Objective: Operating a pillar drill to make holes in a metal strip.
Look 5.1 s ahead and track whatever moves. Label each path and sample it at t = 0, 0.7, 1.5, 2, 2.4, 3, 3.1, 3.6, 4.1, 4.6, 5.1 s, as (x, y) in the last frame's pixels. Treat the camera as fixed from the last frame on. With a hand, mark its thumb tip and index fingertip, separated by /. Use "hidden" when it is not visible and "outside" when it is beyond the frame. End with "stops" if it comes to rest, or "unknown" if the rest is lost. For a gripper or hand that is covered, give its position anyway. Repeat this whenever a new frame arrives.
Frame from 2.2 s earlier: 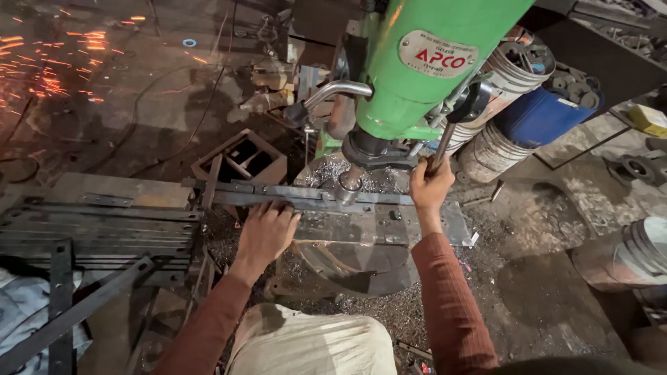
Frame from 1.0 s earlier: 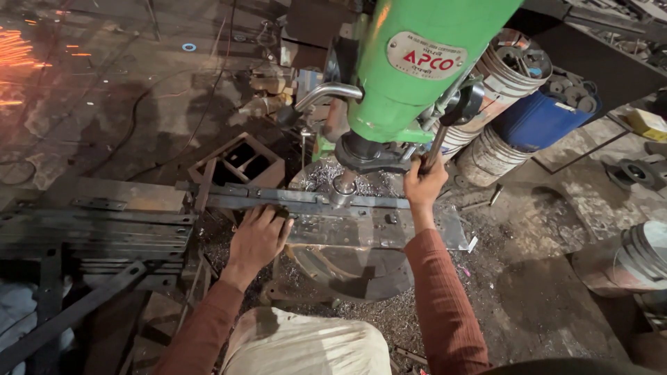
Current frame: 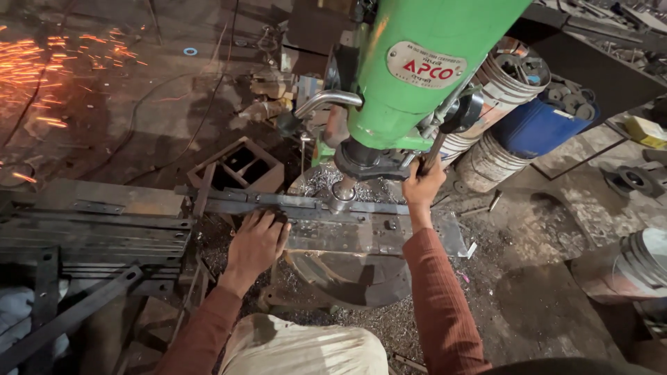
drill feed lever with black grip: (434, 150) (434, 149) (436, 148) (436, 149) (437, 149) (438, 145) (439, 145) (442, 148) (443, 143) (439, 142) (446, 165)
right hand: (417, 157)/(421, 156) (419, 155)/(422, 150) (419, 152)/(422, 144) (416, 149)/(426, 139) (418, 150)/(425, 139) (414, 147)/(423, 143) (414, 147)/(424, 146) (416, 147)/(423, 146) (413, 149)/(422, 144) (413, 145)/(420, 143) (422, 204)/(440, 197)

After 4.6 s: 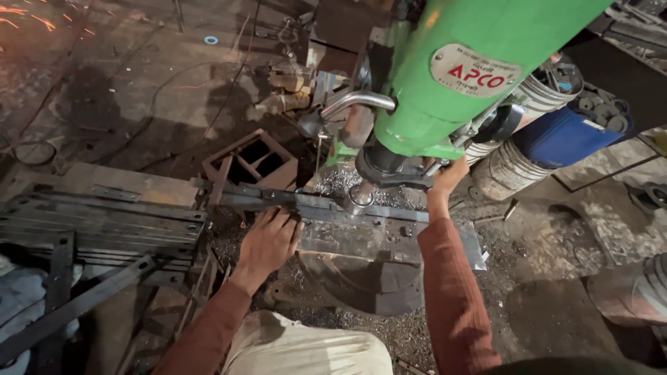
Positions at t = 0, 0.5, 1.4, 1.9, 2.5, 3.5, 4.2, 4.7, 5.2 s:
drill feed lever with black grip: (465, 149) (476, 176) (478, 178) (477, 178) (473, 168) (471, 172) (483, 187) (480, 186) (482, 182)
flat metal strip with holes: (300, 211) (300, 209) (323, 208) (326, 209) (329, 213) (328, 215) (327, 219) (324, 229) (332, 228)
left hand: (300, 225)/(292, 222) (301, 225)/(296, 218) (290, 206)/(289, 207) (298, 210)/(293, 209) (292, 208)/(288, 208) (289, 212)/(292, 217) (298, 225)/(292, 223) (296, 238)/(291, 219) (289, 231)/(296, 220)
right hand: (438, 150)/(445, 148) (446, 215)/(466, 208) (447, 207)/(465, 215) (446, 203)/(461, 213) (444, 186)/(444, 203) (450, 183)/(446, 194) (463, 210)/(464, 225) (458, 211)/(459, 226) (459, 208)/(462, 221)

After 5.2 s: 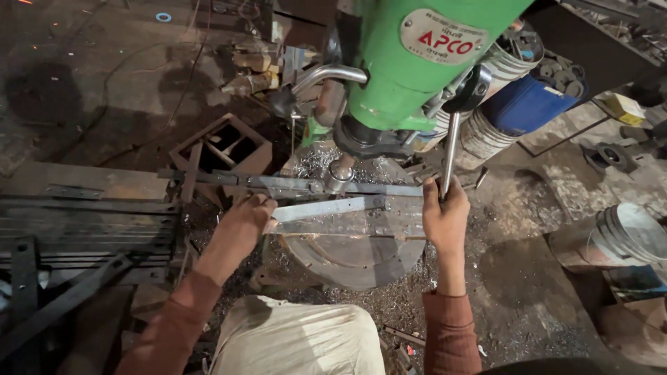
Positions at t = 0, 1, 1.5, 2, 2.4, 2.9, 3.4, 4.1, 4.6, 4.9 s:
drill feed lever with black grip: (450, 152) (446, 150) (441, 144) (441, 146) (441, 148) (441, 146) (439, 142) stops
flat metal strip with holes: (308, 209) (309, 196) stops
left hand: (266, 216)/(271, 204) (267, 195)/(269, 194) (277, 199)/(268, 198) (277, 199)/(278, 191) (277, 197)/(272, 198) (277, 196)/(272, 200) (265, 202)/(268, 200) (273, 194)/(273, 204) (273, 213)/(271, 210) (277, 214)/(273, 208)
right hand: (430, 179)/(434, 191) (426, 178)/(430, 190) (421, 164)/(422, 173) (422, 169)/(421, 174) (422, 166)/(421, 170) (421, 165)/(423, 175) (417, 158)/(417, 159) (418, 153)/(420, 158) (418, 152)/(420, 153) (417, 151)/(419, 151)

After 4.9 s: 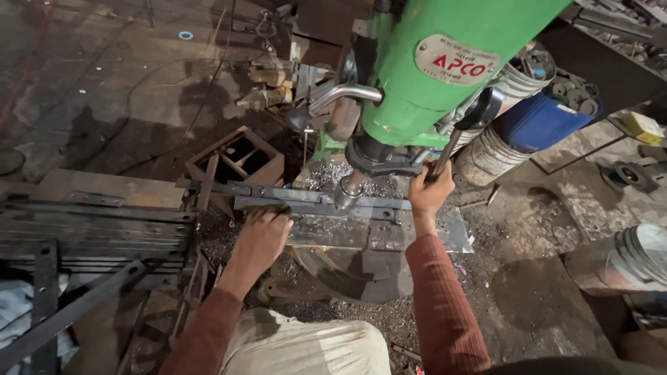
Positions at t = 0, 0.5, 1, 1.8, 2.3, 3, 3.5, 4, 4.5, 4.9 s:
drill feed lever with black grip: (446, 152) (445, 151) (445, 148) (447, 157) (455, 169) (453, 176) (453, 176) (453, 176) (453, 176) (459, 171)
left hand: (286, 224)/(283, 218) (292, 225)/(284, 217) (292, 224)/(284, 218) (287, 225)/(284, 220) (288, 221)/(286, 219) (246, 237)/(268, 235) (256, 236)/(270, 231) (264, 234)/(268, 229) (232, 259)/(232, 260) (246, 198)/(240, 198)
right hand: (426, 165)/(429, 164) (425, 159)/(428, 161) (423, 154)/(428, 150) (429, 173)/(430, 170) (441, 202)/(445, 204) (502, 254)/(497, 258) (501, 255)/(490, 260) (505, 245)/(500, 250) (510, 241)/(514, 243) (444, 209)/(450, 211)

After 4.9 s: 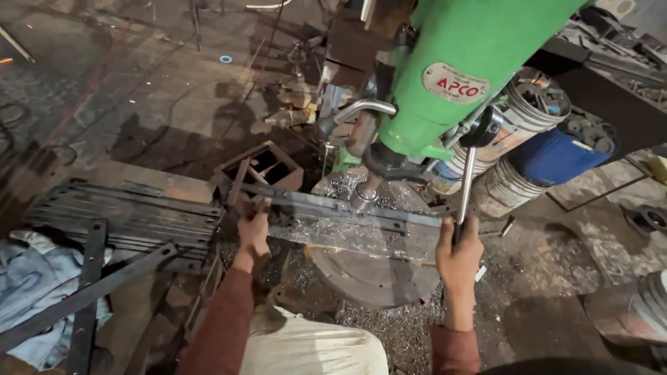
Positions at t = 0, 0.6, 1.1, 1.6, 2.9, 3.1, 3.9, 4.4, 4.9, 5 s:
drill feed lever with black grip: (466, 189) (465, 185) (465, 185) (463, 182) (482, 183) (481, 190) (478, 186) (473, 176) (466, 184) (466, 184)
flat metal strip with holes: (327, 214) (302, 229) (303, 228) (303, 226) (44, 302) (61, 335) (72, 327) (105, 309) stops
flat dark metal strip: (92, 293) (92, 293) (92, 293) (92, 293) (92, 293) (92, 293) (92, 293) (102, 292) (143, 255) (207, 240)
left hand: (267, 200)/(262, 202) (231, 230)/(239, 234) (232, 230)/(234, 229) (254, 226)/(265, 240) outside outside (54, 358)/outside (79, 311)/(77, 290) (135, 280)/(143, 255) (185, 264)/(207, 237)
right hand: (448, 221)/(454, 223) (447, 218)/(452, 221) (448, 217)/(451, 222) (447, 214)/(451, 217) (464, 216)/(469, 216) (466, 219)/(466, 209) (458, 214)/(460, 214) (448, 214)/(457, 209) (447, 218)/(453, 218) (447, 218)/(452, 218)

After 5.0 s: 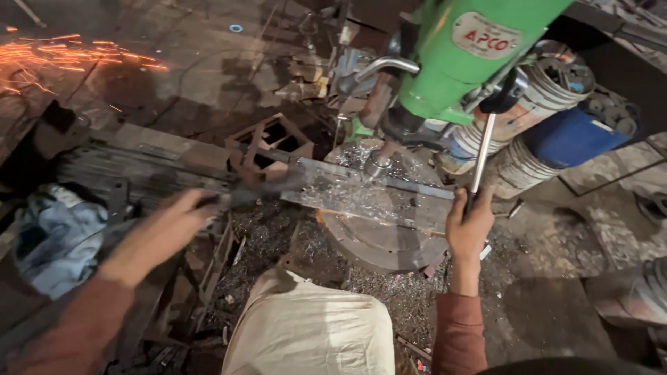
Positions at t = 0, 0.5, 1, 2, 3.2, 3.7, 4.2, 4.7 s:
drill feed lever with black grip: (483, 157) (480, 156) (481, 155) (485, 150) (476, 145) stops
flat dark metal strip: (224, 200) (325, 180) (345, 179) stops
left hand: (202, 223)/(224, 198) (312, 189)/(322, 183) (344, 189)/(335, 177) (335, 187)/(324, 178) (333, 188)/(326, 182) stops
right hand: (463, 188)/(468, 189) (461, 189)/(468, 198) (462, 188)/(468, 190) (465, 168)/(462, 178) (456, 158)/(452, 164) (456, 159)/(453, 160) stops

